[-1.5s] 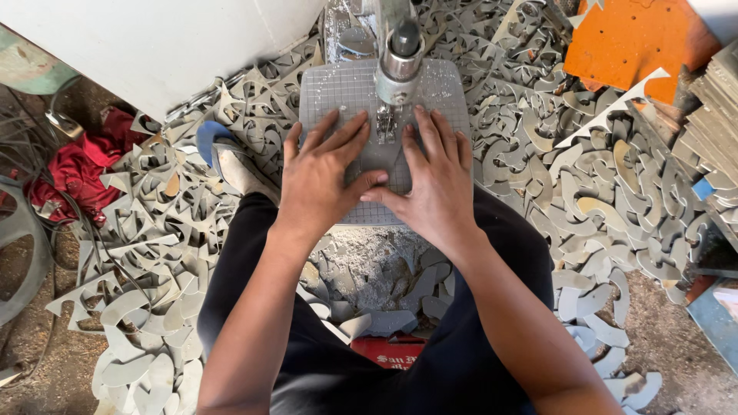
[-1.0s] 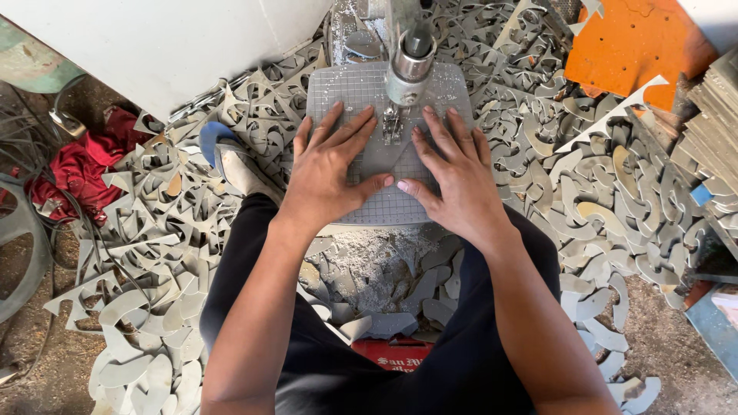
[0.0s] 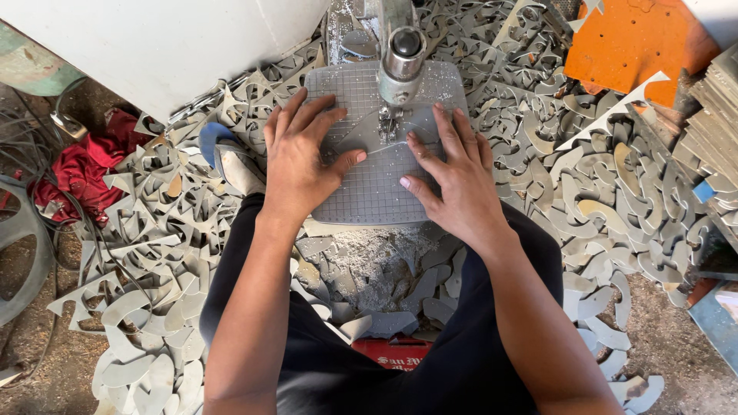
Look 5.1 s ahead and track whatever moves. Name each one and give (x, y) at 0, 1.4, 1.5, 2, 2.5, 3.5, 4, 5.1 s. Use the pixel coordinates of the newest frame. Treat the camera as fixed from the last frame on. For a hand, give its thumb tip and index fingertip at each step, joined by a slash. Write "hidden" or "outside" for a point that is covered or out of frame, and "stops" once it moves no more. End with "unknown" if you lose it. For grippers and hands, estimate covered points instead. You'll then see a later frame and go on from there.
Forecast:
curved gray plastic piece: (371, 129) (358, 92) (344, 111) (364, 161) (367, 178) hidden hidden hidden
curved gray plastic piece: (391, 324) (391, 324) (391, 324) (391, 324) (391, 324) (391, 324) (391, 324) (420, 191)
left hand: (363, 161)/(343, 114) (359, 111)/(360, 89) (356, 136)/(347, 118) (370, 217)/(366, 203) (345, 185)/(367, 157) (393, 288)/(410, 268) (381, 306)/(380, 301) (401, 211)/(389, 169)
right hand: (404, 183)/(410, 143) (412, 181)/(424, 155) (444, 160)/(466, 135) (401, 233)/(396, 205) (390, 232)/(393, 197) (705, 216)/(712, 203) (376, 294)/(382, 279) (453, 185)/(452, 166)

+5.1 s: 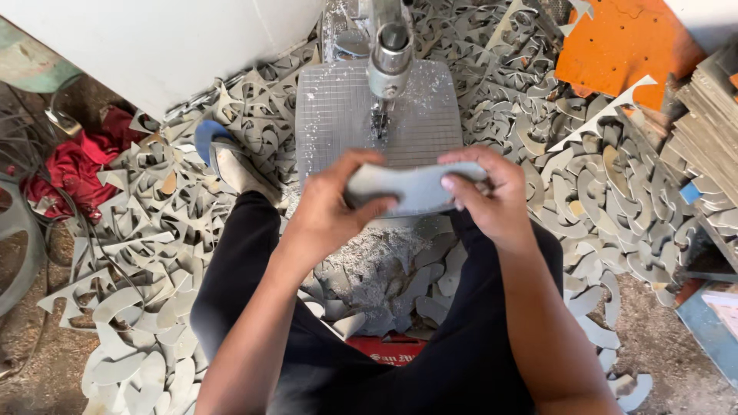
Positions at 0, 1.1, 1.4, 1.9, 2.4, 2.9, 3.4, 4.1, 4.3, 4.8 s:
curved gray plastic piece: (412, 188) (398, 166) (397, 164) (398, 163) (396, 162) (394, 161) stops
left hand: (392, 207)/(381, 166) (380, 186)/(364, 154) (381, 183)/(363, 151) (379, 179)/(361, 148) (377, 174)/(363, 145) (381, 172)/(360, 137) (388, 171)/(357, 132) (393, 169)/(356, 118) (392, 168)/(357, 116) (393, 166)/(358, 112)
right hand: (444, 182)/(443, 164) (418, 193)/(424, 156) (418, 192)/(424, 154) (417, 188)/(426, 153) (413, 187)/(427, 154) (409, 186)/(427, 154) (405, 186)/(426, 157) (393, 187)/(422, 161) (393, 187)/(421, 159) (411, 188)/(431, 167)

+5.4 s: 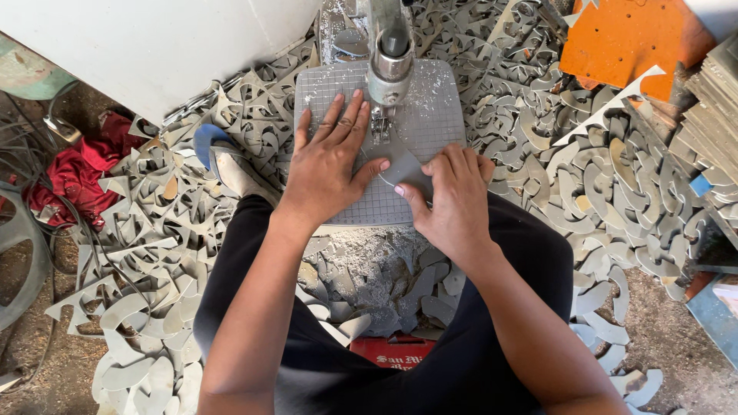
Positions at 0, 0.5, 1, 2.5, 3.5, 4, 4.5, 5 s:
curved gray plastic piece: (392, 159) (394, 158) (390, 156) (385, 160) (380, 155) (376, 149) (370, 136) (366, 127)
left hand: (387, 163)/(363, 105) (382, 155)/(363, 98) (389, 165)/(359, 124) (378, 155)/(356, 93) (385, 188)/(360, 122) (372, 177)/(353, 121) (358, 162)/(343, 115) (352, 147)/(342, 123)
right hand: (399, 191)/(425, 174) (395, 188)/(421, 174) (393, 185)/(419, 172) (372, 201)/(414, 134) (389, 192)/(406, 133) (390, 190)/(406, 134) (391, 191)/(403, 140) (393, 188)/(402, 145)

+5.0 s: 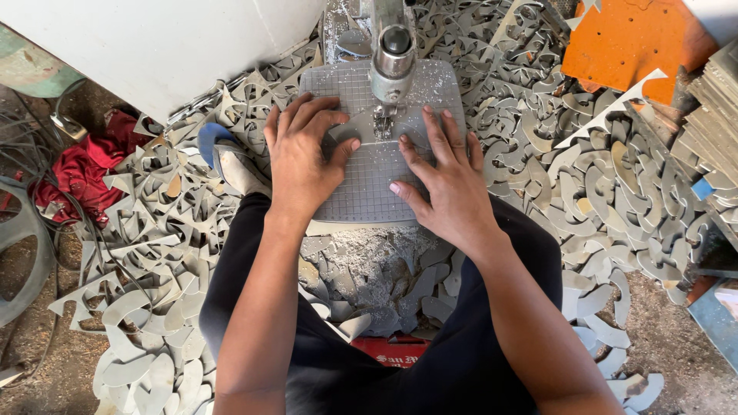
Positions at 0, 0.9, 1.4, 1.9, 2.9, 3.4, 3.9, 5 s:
curved gray plastic piece: (369, 126) (358, 94) (291, 128) (346, 193) hidden hidden hidden hidden
curved gray plastic piece: hidden hidden hidden hidden hidden hidden (414, 223) (406, 182)
left hand: (355, 146)/(345, 121) (355, 113)/(365, 94) (354, 171)/(334, 157) (394, 241)/(388, 231) (403, 298)/(387, 289) (391, 312)/(395, 295) (394, 231)/(385, 233) (370, 175)/(358, 156)
right hand: (395, 187)/(404, 145) (393, 177)/(408, 131) (466, 131)/(520, 93) (411, 232)/(402, 211) (418, 269)/(413, 242) (419, 265)/(417, 235) (466, 234)/(445, 220) (441, 187)/(441, 163)

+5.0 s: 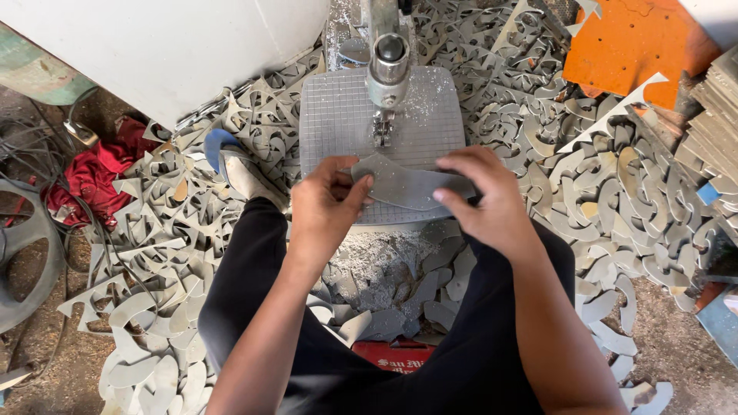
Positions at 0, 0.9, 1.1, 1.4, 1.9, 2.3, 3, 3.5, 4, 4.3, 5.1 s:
curved gray plastic piece: (406, 187) (399, 172) stops
left hand: (370, 179)/(359, 161) (388, 192)/(360, 150) (389, 191)/(362, 149) (389, 191)/(362, 147) (385, 187)/(364, 143) (381, 185)/(366, 138) (376, 181)/(366, 130) (375, 174)/(361, 121) (390, 177)/(361, 141) (387, 177)/(362, 139) (388, 169)/(364, 128)
right hand: (441, 192)/(440, 168) (421, 200)/(424, 163) (420, 198)/(423, 162) (420, 199)/(425, 162) (416, 198)/(426, 162) (412, 198)/(425, 163) (404, 196)/(423, 163) (400, 193)/(422, 163) (398, 190)/(419, 163) (393, 189)/(418, 163) (408, 199)/(433, 176)

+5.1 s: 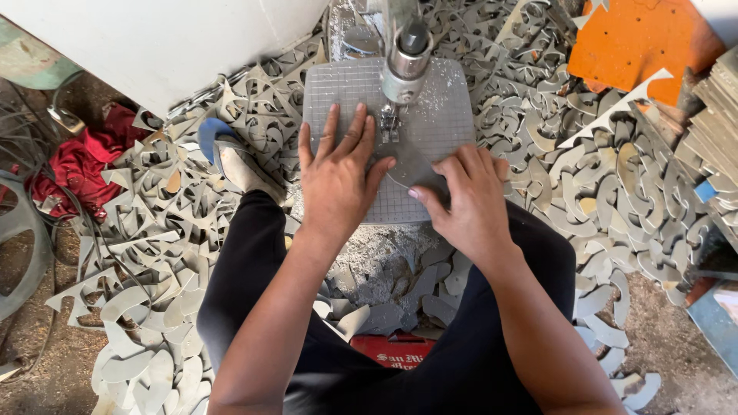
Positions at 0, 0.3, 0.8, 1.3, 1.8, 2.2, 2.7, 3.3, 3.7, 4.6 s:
curved gray plastic piece: (401, 161) (402, 159) (398, 157) (398, 156) (397, 155) (398, 162) (394, 160) (391, 159) (388, 158) (382, 152)
left hand: (393, 163)/(369, 120) (397, 171)/(368, 117) (400, 182)/(369, 111) (393, 179)/(375, 105) (390, 170)/(366, 116) (391, 170)/(368, 119) (386, 165)/(371, 111) (380, 157)/(369, 103) (380, 157)/(365, 114) (386, 190)/(367, 119)
right hand: (413, 194)/(439, 171) (412, 190)/(437, 171) (408, 188)/(432, 173) (399, 184)/(423, 173) (394, 180)/(420, 173) (408, 205)/(425, 169) (393, 206)/(418, 152) (378, 205)/(416, 130) (369, 202)/(413, 130) (397, 195)/(416, 129)

